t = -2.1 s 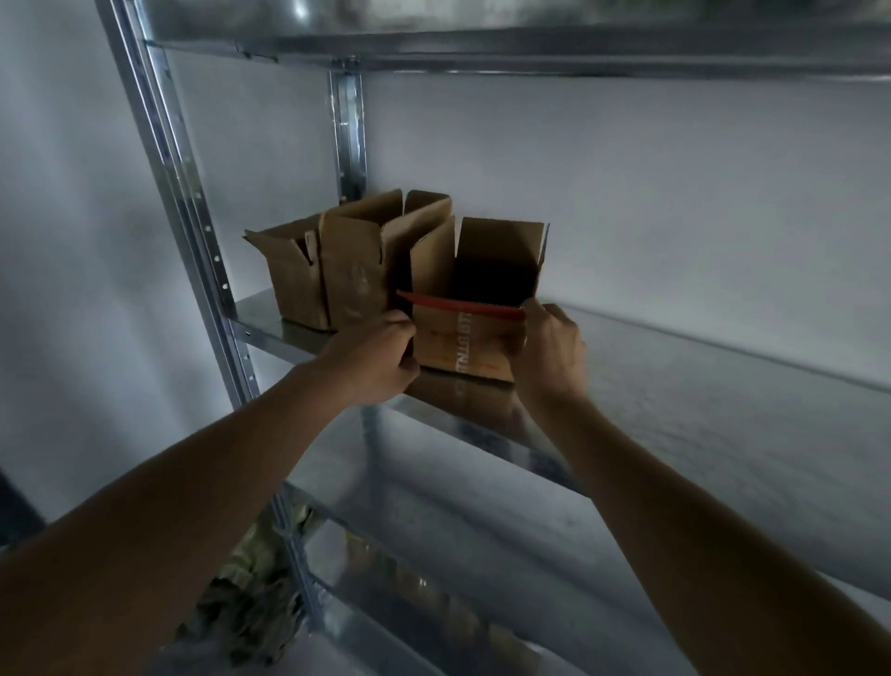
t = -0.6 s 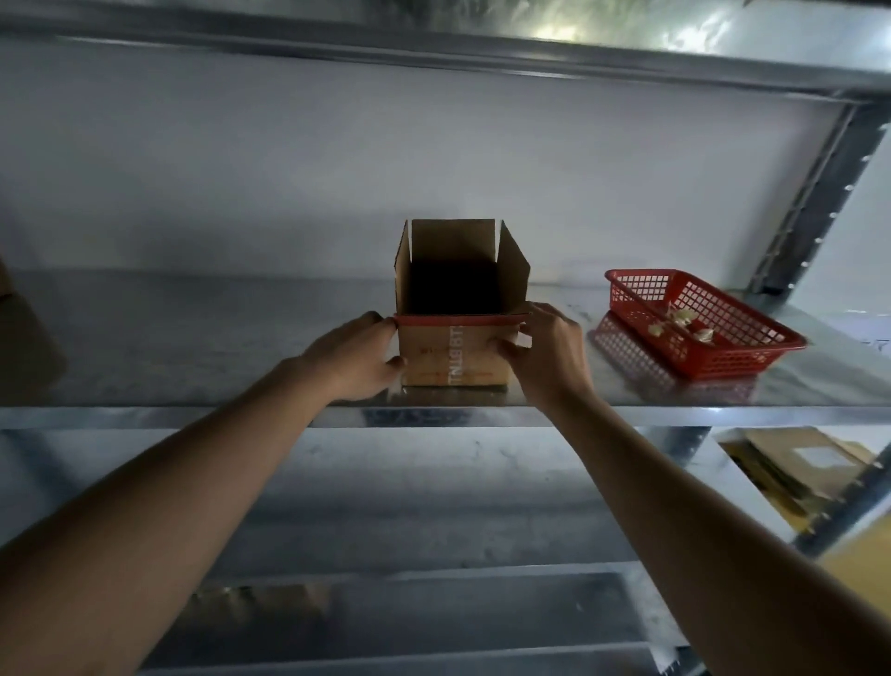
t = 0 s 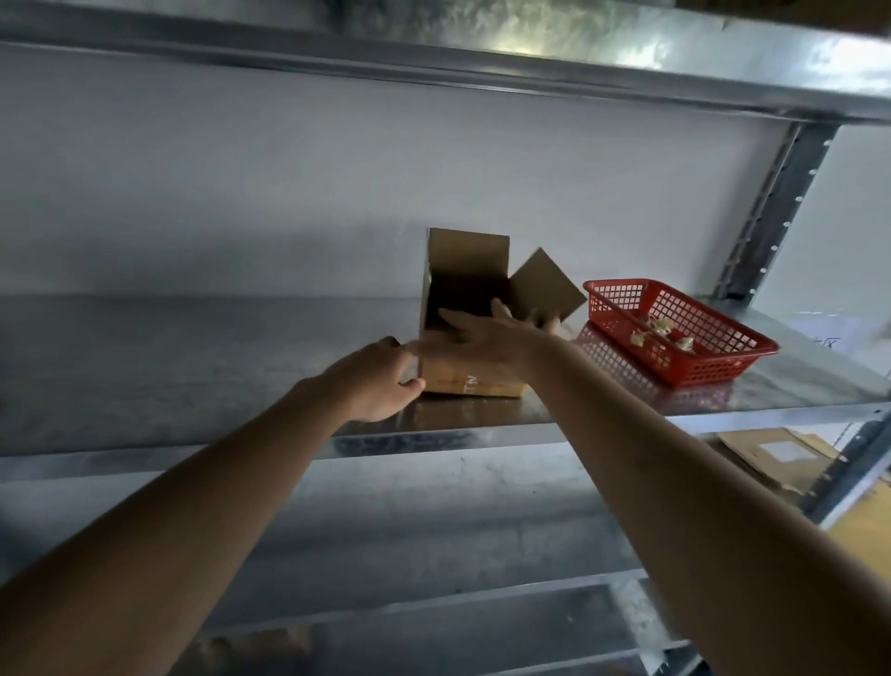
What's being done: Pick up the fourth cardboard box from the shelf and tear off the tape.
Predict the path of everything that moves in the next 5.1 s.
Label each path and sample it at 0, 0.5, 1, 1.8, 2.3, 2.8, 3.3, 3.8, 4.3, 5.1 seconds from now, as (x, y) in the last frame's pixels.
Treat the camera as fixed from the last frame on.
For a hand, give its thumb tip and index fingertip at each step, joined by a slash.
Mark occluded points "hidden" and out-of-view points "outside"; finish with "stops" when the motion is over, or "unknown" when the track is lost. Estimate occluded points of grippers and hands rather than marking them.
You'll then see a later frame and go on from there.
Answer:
brown cardboard box with red flaps: (476, 323) (480, 300) (460, 298) (514, 320) (506, 339) (508, 336) (522, 321) (511, 340) (481, 343) (480, 348)
left hand: (425, 378)/(419, 357) (453, 358)/(423, 349) (449, 307)/(449, 267) (497, 325)/(510, 277) (489, 361)/(472, 289) (456, 381)/(452, 318) (479, 311)/(466, 309) (446, 398)/(451, 373) (452, 311)/(455, 282) (508, 318)/(508, 305)
right hand: (413, 342)/(442, 306) (465, 292)/(466, 291) (516, 312)/(480, 321) (579, 339)/(606, 312) (492, 344)/(527, 313) (466, 333)/(503, 302) (515, 263)/(534, 277) (472, 324)/(498, 314) (490, 360)/(491, 308) (540, 354)/(536, 346)

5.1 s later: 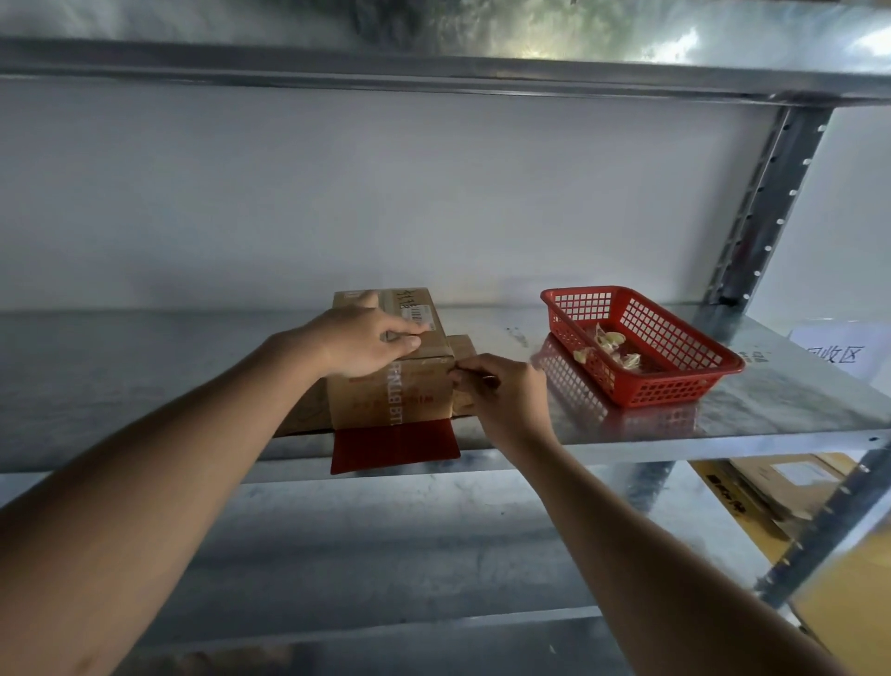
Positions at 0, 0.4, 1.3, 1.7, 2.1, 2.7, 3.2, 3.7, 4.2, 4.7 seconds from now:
right hand: (457, 374)/(454, 365) (460, 361)/(452, 353) (458, 350)/(451, 361) (430, 361)/(449, 330) (473, 353)/(460, 343) (450, 338)/(461, 323) (449, 323)/(440, 322) (420, 328)/(432, 332) (438, 330)/(438, 338) (450, 326)/(457, 326)

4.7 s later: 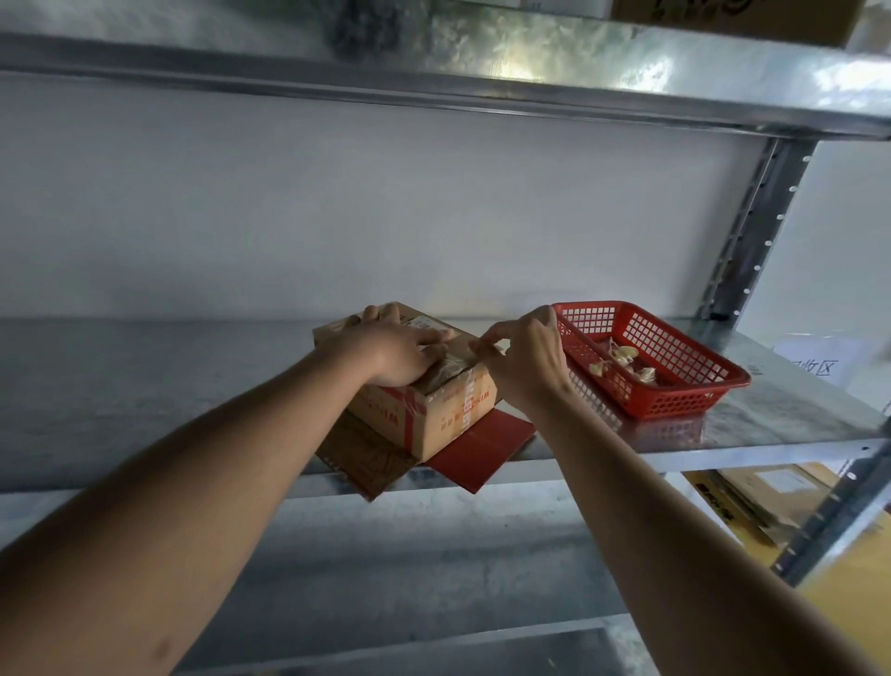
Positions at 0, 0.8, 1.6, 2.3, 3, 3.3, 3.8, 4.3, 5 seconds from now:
brown cardboard box with red flaps: (412, 385) (410, 384) (409, 384) (406, 385) (389, 393) (391, 389) (387, 397) (394, 395) (403, 387)
left hand: (449, 342)/(452, 327) (450, 339)/(451, 325) (446, 338)/(451, 325) (433, 347)/(442, 334) (425, 346)/(432, 323) (429, 357)/(438, 342) (438, 390)/(440, 350) (452, 383)/(450, 345) (463, 377)/(458, 340)
right hand: (477, 339)/(481, 339) (462, 359)/(463, 366) (458, 358)/(470, 362) (449, 357)/(449, 360) (442, 395)/(446, 369) (437, 390)/(441, 389) (449, 399)/(452, 387) (491, 373)/(476, 376) (465, 393)/(489, 392)

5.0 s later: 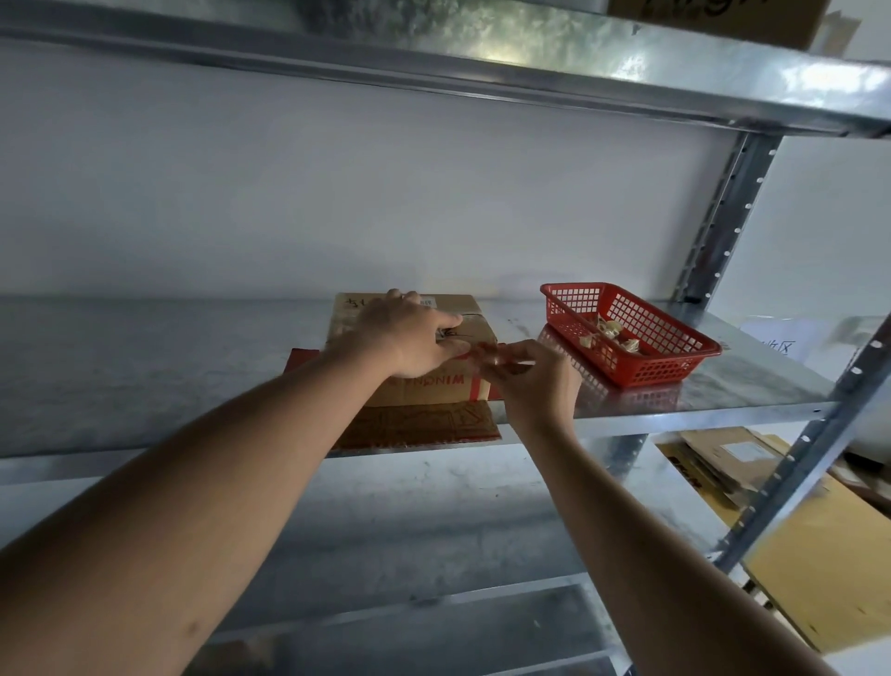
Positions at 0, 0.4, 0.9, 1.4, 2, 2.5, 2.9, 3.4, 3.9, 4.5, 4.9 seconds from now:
brown cardboard box with red flaps: (412, 355) (418, 351) (417, 347) (413, 345) (420, 338) (472, 336) (499, 330) (507, 332) (447, 345) (449, 350) (461, 353)
left hand: (470, 345)/(461, 314) (471, 337)/(461, 308) (471, 338)/(461, 307) (464, 334)/(462, 302) (470, 327)/(466, 296) (524, 321)/(512, 298) (546, 318)/(531, 294) (515, 301)/(507, 309) (438, 313)/(467, 313) (456, 318)/(455, 317) (480, 317)/(465, 315)
right hand: (471, 359)/(493, 359) (497, 356)/(486, 350) (478, 351)/(485, 343) (475, 362)/(470, 356) (495, 352)/(500, 342) (581, 311)/(576, 301) (613, 309)/(613, 318) (557, 311)/(548, 304) (468, 318)/(473, 289) (483, 341)/(478, 323) (522, 347)/(513, 329)

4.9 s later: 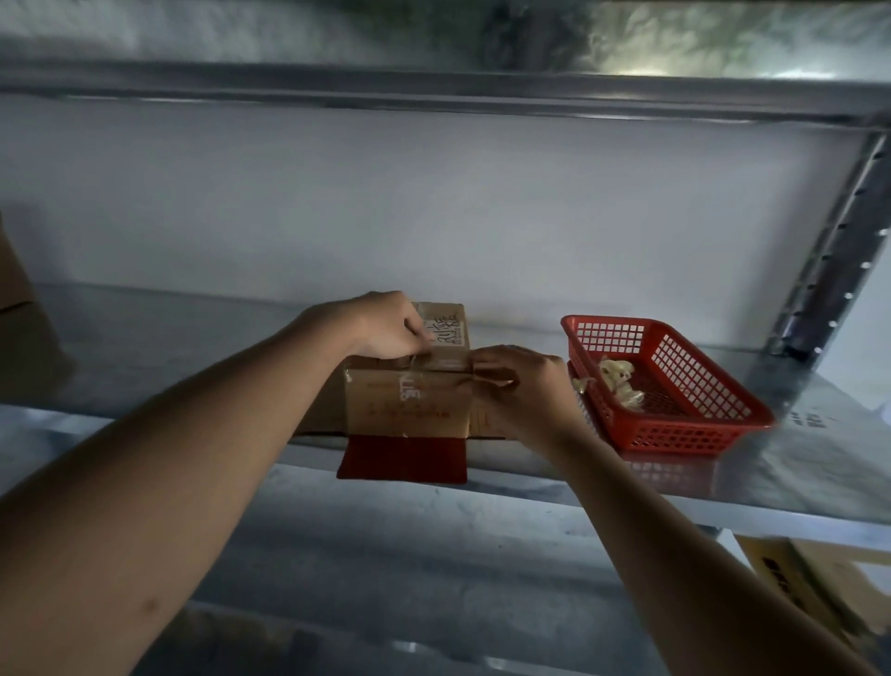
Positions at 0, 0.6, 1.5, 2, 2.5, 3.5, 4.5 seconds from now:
brown cardboard box with red flaps: (408, 376) (417, 378) (423, 381) (428, 385) (429, 389) (396, 367) (390, 366)
left hand: (438, 340)/(433, 338) (448, 349)/(438, 338) (455, 351)/(440, 347) (428, 337)/(437, 342) (424, 342)/(424, 340) (388, 325)/(409, 318) (387, 322)/(410, 320)
right hand: (469, 379)/(467, 358) (487, 378)/(486, 377) (475, 370)/(462, 359) (469, 343)/(455, 340) (433, 334)/(419, 325) (427, 377)/(417, 368) (408, 356)/(412, 356)

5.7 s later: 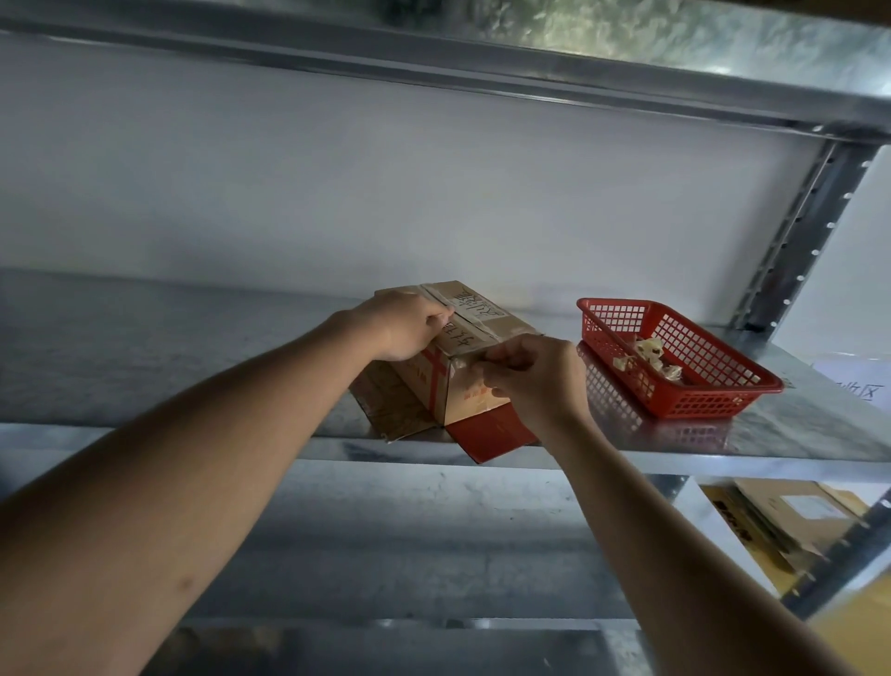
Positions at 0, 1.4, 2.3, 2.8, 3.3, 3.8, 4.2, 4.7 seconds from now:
brown cardboard box with red flaps: (454, 353) (445, 354) (451, 352) (451, 353) (445, 352) (445, 352) (419, 349) (424, 350)
left hand: (443, 308)/(456, 304) (438, 308)/(444, 321) (444, 307)/(444, 319) (439, 309)/(445, 322) (444, 306)/(446, 316) (445, 307)/(440, 321) (457, 317)/(421, 323) (467, 328)/(478, 309)
right hand: (478, 370)/(487, 361) (468, 361)/(485, 348) (455, 388)/(471, 381) (462, 371)/(476, 354) (456, 371)/(456, 371) (459, 373)/(440, 376) (470, 369)/(486, 372) (506, 363)/(496, 368)

